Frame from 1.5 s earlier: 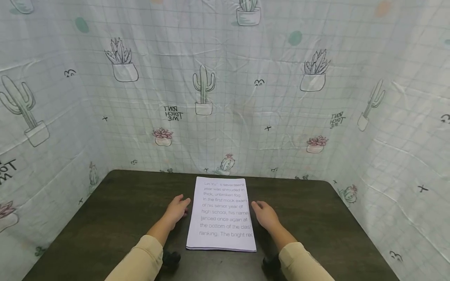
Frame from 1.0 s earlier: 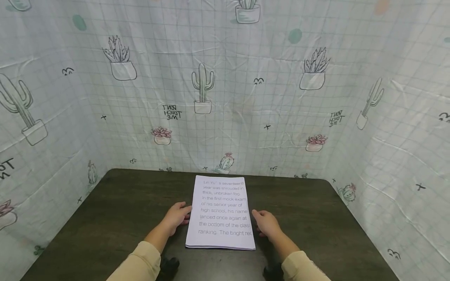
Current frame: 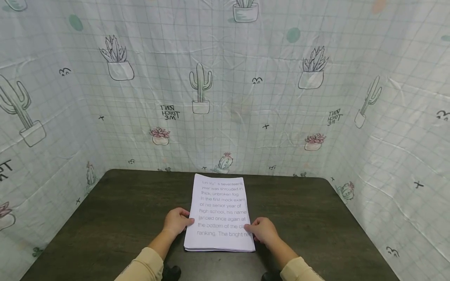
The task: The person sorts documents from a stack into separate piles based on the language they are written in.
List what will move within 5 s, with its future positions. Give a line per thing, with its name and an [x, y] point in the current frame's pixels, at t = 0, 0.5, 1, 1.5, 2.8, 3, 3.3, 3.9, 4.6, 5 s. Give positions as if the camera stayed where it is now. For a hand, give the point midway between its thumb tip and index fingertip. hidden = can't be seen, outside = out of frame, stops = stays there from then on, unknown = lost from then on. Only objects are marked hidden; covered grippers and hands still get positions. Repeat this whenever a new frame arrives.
white sheet with English text: [219, 210] [219, 209] [220, 203] [224, 193] [270, 190] [277, 191] [282, 194] [285, 201] [284, 209] [286, 210]
left hand: [199, 217] [198, 215] [201, 210] [205, 204] [249, 201] [255, 202] [261, 205] [267, 210] [268, 219] [269, 217]
right hand: [256, 228] [254, 227] [256, 223] [259, 211] [309, 209] [316, 210] [322, 212] [328, 217] [328, 222] [329, 222]

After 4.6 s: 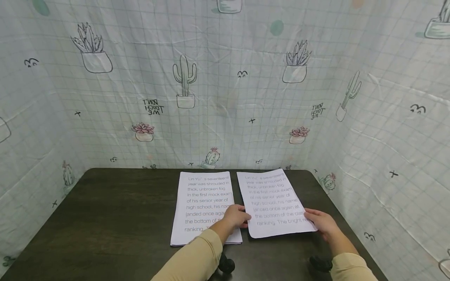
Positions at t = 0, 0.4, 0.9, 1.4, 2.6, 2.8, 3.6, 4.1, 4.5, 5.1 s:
left hand: [255, 212] [256, 209] [257, 209] [248, 204] [189, 186] [182, 187] [180, 196] [182, 201] [182, 207] [186, 214]
right hand: [311, 211] [312, 211] [315, 210] [310, 202] [269, 191] [261, 191] [249, 197] [247, 203] [245, 211] [243, 215]

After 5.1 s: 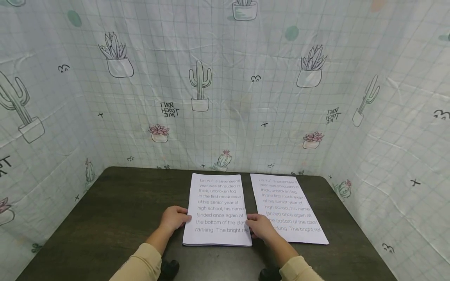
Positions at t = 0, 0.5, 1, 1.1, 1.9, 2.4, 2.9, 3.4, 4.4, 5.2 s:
white sheet with English text: [217, 207] [218, 205] [219, 203] [219, 200] [223, 193] [230, 189] [243, 187] [260, 187] [285, 193] [285, 202]
left hand: [197, 214] [196, 214] [197, 208] [198, 208] [201, 206] [209, 199] [222, 197] [238, 198] [263, 202] [267, 210]
right hand: [254, 218] [254, 218] [255, 218] [255, 217] [260, 209] [269, 204] [283, 203] [300, 204] [327, 210] [329, 215]

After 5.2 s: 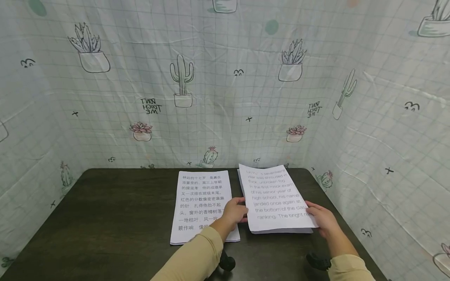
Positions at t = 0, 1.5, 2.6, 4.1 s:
left hand: [254, 204] [255, 203] [210, 186] [180, 200]
right hand: [313, 206] [312, 199] [272, 190] [245, 201]

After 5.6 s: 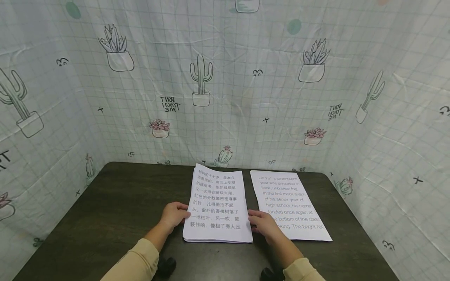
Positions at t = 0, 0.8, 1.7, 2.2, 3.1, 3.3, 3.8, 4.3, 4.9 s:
white sheet with Chinese text: [219, 201] [222, 194] [206, 186] [188, 184] [164, 183] [159, 185] [151, 186] [149, 191] [150, 196]
left hand: [197, 211] [201, 203] [184, 197] [165, 195] [139, 195] [133, 195] [124, 197] [123, 200] [123, 202]
right hand: [256, 214] [259, 209] [244, 199] [227, 196] [202, 194] [196, 194] [187, 196] [185, 199] [183, 205]

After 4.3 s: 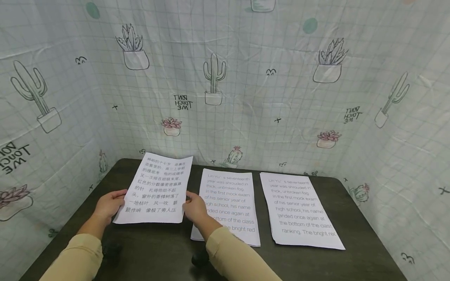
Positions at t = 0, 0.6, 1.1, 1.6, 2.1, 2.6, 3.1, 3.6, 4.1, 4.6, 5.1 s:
left hand: [134, 196] [134, 199] [133, 197] [137, 193] [164, 190] [183, 191] [198, 191] [205, 189] [203, 198] [202, 206] [204, 210]
right hand: [194, 198] [192, 204] [190, 206] [195, 201] [209, 198] [222, 196] [243, 194] [263, 193] [266, 203] [267, 211] [265, 218]

